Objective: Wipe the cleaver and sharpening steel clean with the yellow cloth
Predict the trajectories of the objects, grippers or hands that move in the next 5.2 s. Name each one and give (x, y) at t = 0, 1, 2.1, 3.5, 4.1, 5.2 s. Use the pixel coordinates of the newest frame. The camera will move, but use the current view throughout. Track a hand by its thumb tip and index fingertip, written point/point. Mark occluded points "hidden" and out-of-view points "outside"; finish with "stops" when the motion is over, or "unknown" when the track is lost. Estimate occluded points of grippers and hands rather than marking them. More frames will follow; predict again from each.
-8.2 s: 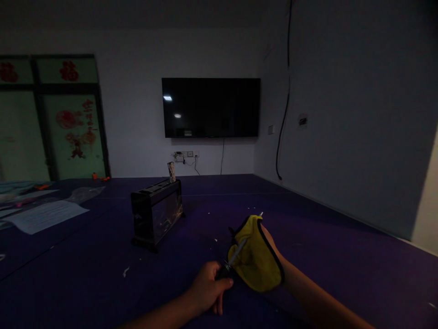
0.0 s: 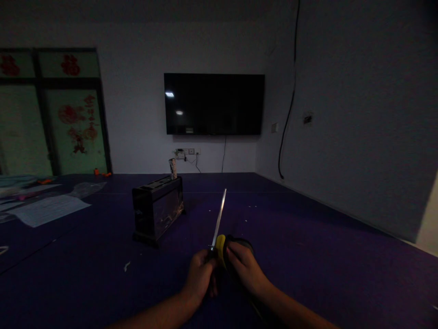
sharpening steel with black handle: (216, 233) (216, 234) (220, 234) (215, 231) (222, 233) (225, 235)
yellow cloth with black trim: (223, 249) (223, 249) (232, 256) (234, 258) stops
left hand: (220, 257)/(219, 261) (219, 259)/(220, 263) (220, 258)/(221, 265) (222, 252)/(217, 256) (224, 256)/(212, 256) (219, 252)/(213, 258)
right hand: (226, 248)/(225, 261) (227, 248)/(225, 260) (235, 251)/(223, 252) (239, 252)/(223, 256) (241, 253)/(230, 245) (241, 250)/(229, 250)

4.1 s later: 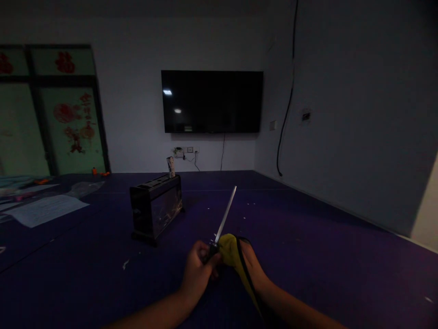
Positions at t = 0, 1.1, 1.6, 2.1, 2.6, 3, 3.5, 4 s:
left hand: (222, 253)/(209, 254) (217, 250)/(211, 256) (216, 248)/(211, 256) (225, 258)/(215, 257) (216, 248)/(219, 262) (225, 256)/(219, 259) (218, 247)/(220, 261) (219, 251)/(221, 268)

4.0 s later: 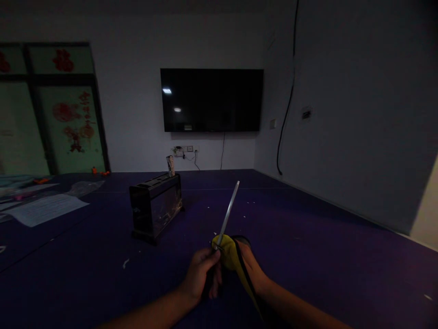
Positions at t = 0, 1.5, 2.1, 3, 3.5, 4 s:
left hand: (219, 250)/(221, 267) (217, 249)/(217, 258) stops

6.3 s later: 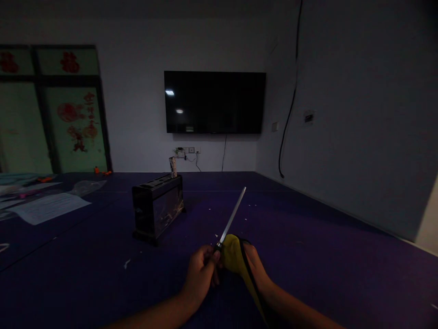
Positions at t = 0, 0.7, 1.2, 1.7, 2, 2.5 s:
sharpening steel with black handle: (225, 232) (233, 236) (234, 236) stops
yellow cloth with black trim: (235, 256) (236, 258) (233, 258) (228, 252) stops
left hand: (220, 250)/(219, 259) (224, 256)/(220, 261) (226, 257)/(222, 265) (224, 255)/(224, 265) (221, 251)/(224, 265) (224, 252)/(228, 273)
right hand: (241, 247)/(230, 251) (240, 247)/(230, 250) (235, 246)/(231, 260) (230, 249)/(227, 257) (231, 250)/(229, 258) (230, 250)/(231, 261)

